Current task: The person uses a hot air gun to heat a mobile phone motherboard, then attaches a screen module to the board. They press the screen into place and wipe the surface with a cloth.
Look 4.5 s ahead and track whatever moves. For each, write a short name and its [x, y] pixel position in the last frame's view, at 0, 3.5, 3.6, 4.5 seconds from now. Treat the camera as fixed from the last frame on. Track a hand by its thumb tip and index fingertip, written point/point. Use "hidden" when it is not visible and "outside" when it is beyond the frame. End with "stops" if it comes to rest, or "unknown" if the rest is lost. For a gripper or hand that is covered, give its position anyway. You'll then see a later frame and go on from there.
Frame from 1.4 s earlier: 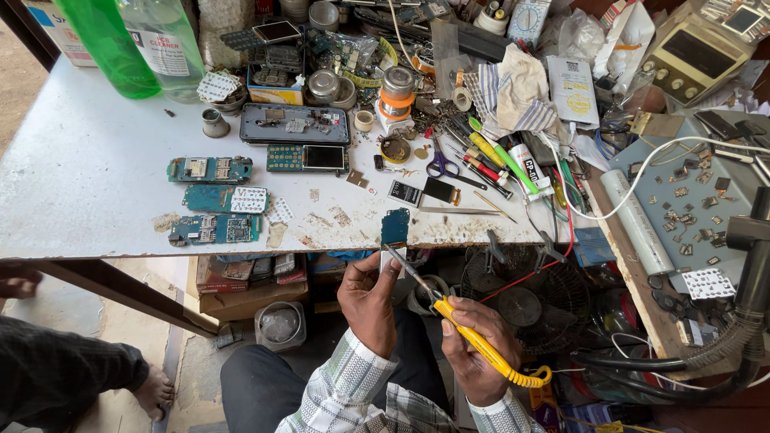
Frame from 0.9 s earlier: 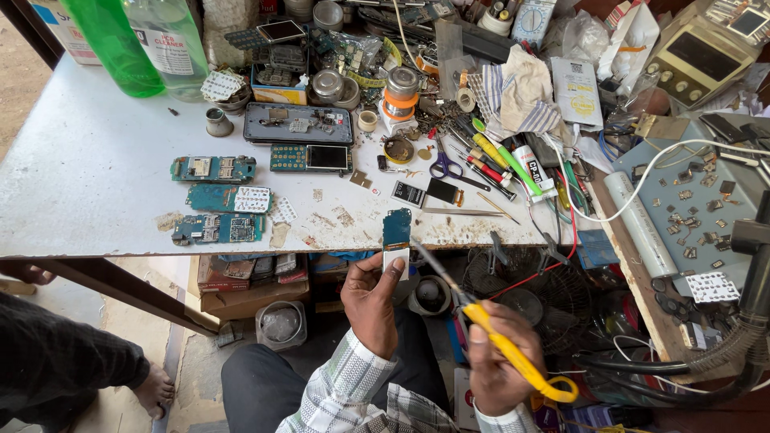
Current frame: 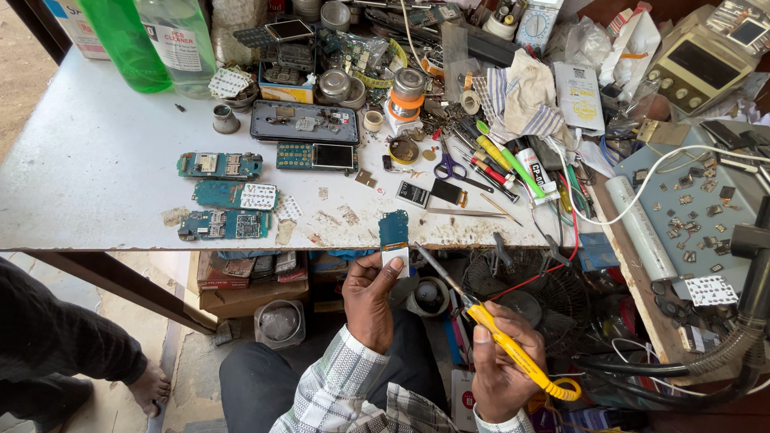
blue phone motherboard with screen: [395, 242] [420, 320] [423, 325] [394, 329]
left hand: [395, 263]/[385, 255] [402, 333]/[391, 299] [407, 333]/[397, 297] [363, 348]/[362, 302]

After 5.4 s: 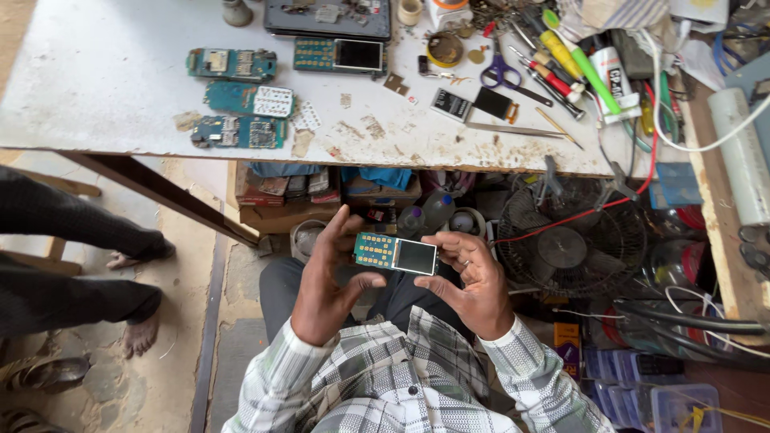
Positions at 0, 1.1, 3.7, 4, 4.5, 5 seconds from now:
blue phone motherboard with screen: [396, 254] [400, 249] [372, 240] [359, 257] [350, 263] [356, 264]
black and silver phone battery: [451, 105] [451, 105] hidden [401, 259] [363, 263] [347, 269]
left hand: [383, 279]/[348, 210] [379, 248]/[397, 212] [352, 237]/[364, 230] [335, 258]/[366, 230] [327, 258]/[359, 233] [340, 262]/[359, 240]
right hand: [423, 282]/[438, 237] [441, 258]/[410, 269] [436, 232]/[431, 225] [403, 266]/[396, 256] [370, 283]/[372, 236] [357, 290]/[347, 255]

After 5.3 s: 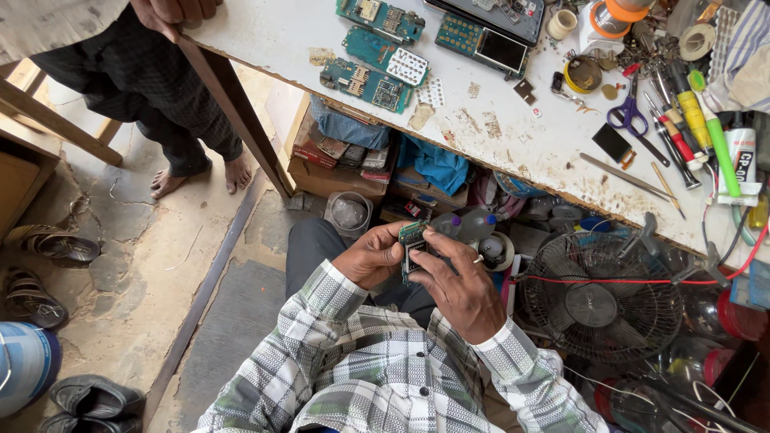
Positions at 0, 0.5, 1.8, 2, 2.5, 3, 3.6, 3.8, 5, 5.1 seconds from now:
blue phone motherboard with screen: [410, 250] [411, 253] [412, 251] [414, 250] [434, 238] [472, 273] [433, 318] [436, 324] [530, 319] [539, 321]
left hand: [400, 246]/[423, 231] [400, 253]/[428, 233] [402, 254]/[429, 233] [404, 252]/[431, 233] [427, 250]/[429, 231] [439, 276]/[476, 255] [421, 299]/[456, 284] [429, 312]/[461, 302] [637, 182]/[645, 169] [646, 187]/[675, 161]
right hand: [416, 278]/[416, 252] [415, 279]/[419, 256] [416, 274]/[421, 247] [419, 271]/[419, 242] [425, 259]/[443, 236] [487, 280]/[467, 238] [446, 300]/[423, 288] [445, 307]/[423, 296] [545, 326]/[517, 297] [550, 323]/[521, 293]

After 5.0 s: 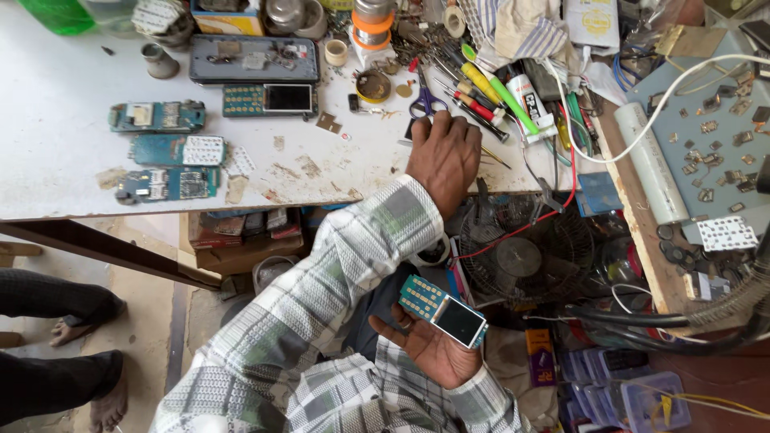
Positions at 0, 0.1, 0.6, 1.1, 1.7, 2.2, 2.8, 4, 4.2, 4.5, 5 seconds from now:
blue phone motherboard with screen: [443, 312] [448, 311] [415, 289] [387, 311] [390, 315] [391, 318] [393, 318] [401, 318] [401, 318] [414, 320] [438, 308]
left hand: [469, 152]/[469, 139] [471, 157]/[478, 127] [336, 305]/[351, 265] [329, 347]/[348, 313] [333, 349]/[354, 321] [339, 350]/[356, 321] [342, 353]/[359, 321] [347, 355]/[367, 324] [345, 353]/[368, 321] [338, 291]/[367, 254] [421, 161]/[443, 147]
right hand: [457, 312]/[424, 296] [457, 308]/[423, 292] [422, 281]/[390, 274] [392, 308]/[365, 304] [396, 313]/[370, 313] [402, 315]/[376, 314] [404, 317]/[378, 313] [410, 313]/[385, 312] [409, 314]/[385, 311] [424, 313]/[391, 308] [450, 306]/[416, 296]

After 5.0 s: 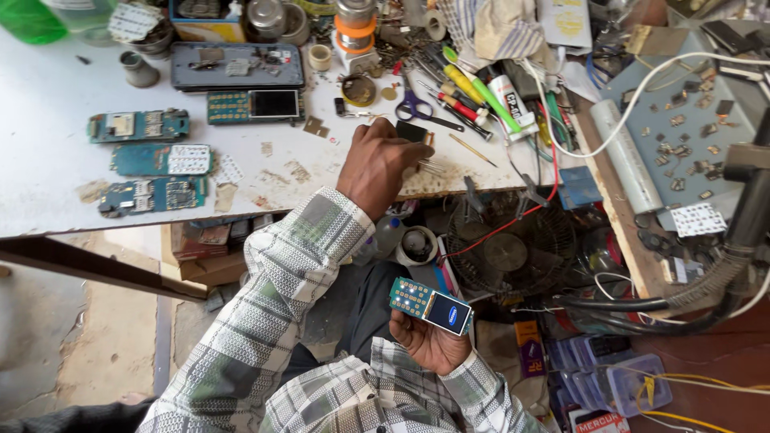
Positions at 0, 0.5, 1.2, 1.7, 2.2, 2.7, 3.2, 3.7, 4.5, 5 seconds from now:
blue phone motherboard with screen: [431, 306] [399, 309] [368, 318] [368, 319] [366, 320] [359, 321] [359, 326] [376, 324] [388, 328] [388, 327]
metal tweezers: [427, 166] [398, 155] stops
left hand: [408, 162]/[429, 147] [399, 329]/[403, 247] [365, 341]/[350, 271] [369, 337]/[352, 269] [369, 342]/[360, 282] [370, 324]/[351, 265] [372, 327]/[358, 270] [365, 355]/[355, 271] [375, 356]/[359, 286] [376, 353]/[361, 283]
right hand: [442, 303]/[409, 295] [408, 303]/[378, 292] [373, 313]/[348, 305] [377, 313]/[351, 301] [374, 321]/[347, 313] [376, 319]/[344, 307] [371, 322]/[340, 310] [382, 314]/[356, 303] [394, 315]/[368, 314] [396, 313]/[369, 311]

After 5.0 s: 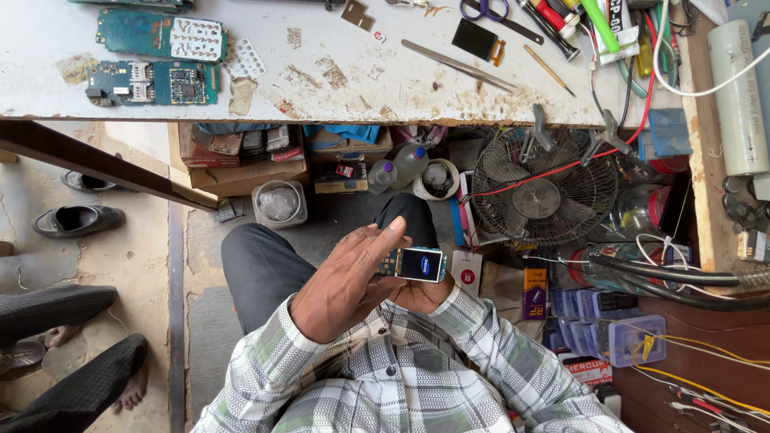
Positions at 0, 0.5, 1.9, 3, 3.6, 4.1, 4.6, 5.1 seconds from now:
blue phone motherboard with screen: [408, 263] [405, 264] [401, 264] [399, 261] [415, 179] [421, 77] [416, 64] [414, 64]
left hand: [400, 292]/[397, 218] [397, 293]/[391, 217] [385, 287]/[369, 214] [389, 286]/[358, 206] [390, 212]/[359, 99] [406, 111]/outside [398, 98]/outside [397, 94]/outside
right hand: [419, 251]/[389, 245] [413, 251]/[384, 246] [412, 255]/[380, 242] [411, 256]/[387, 251] [420, 168]/[387, 158] [439, 74]/[390, 57] [429, 62]/[386, 52] [434, 65]/[384, 56]

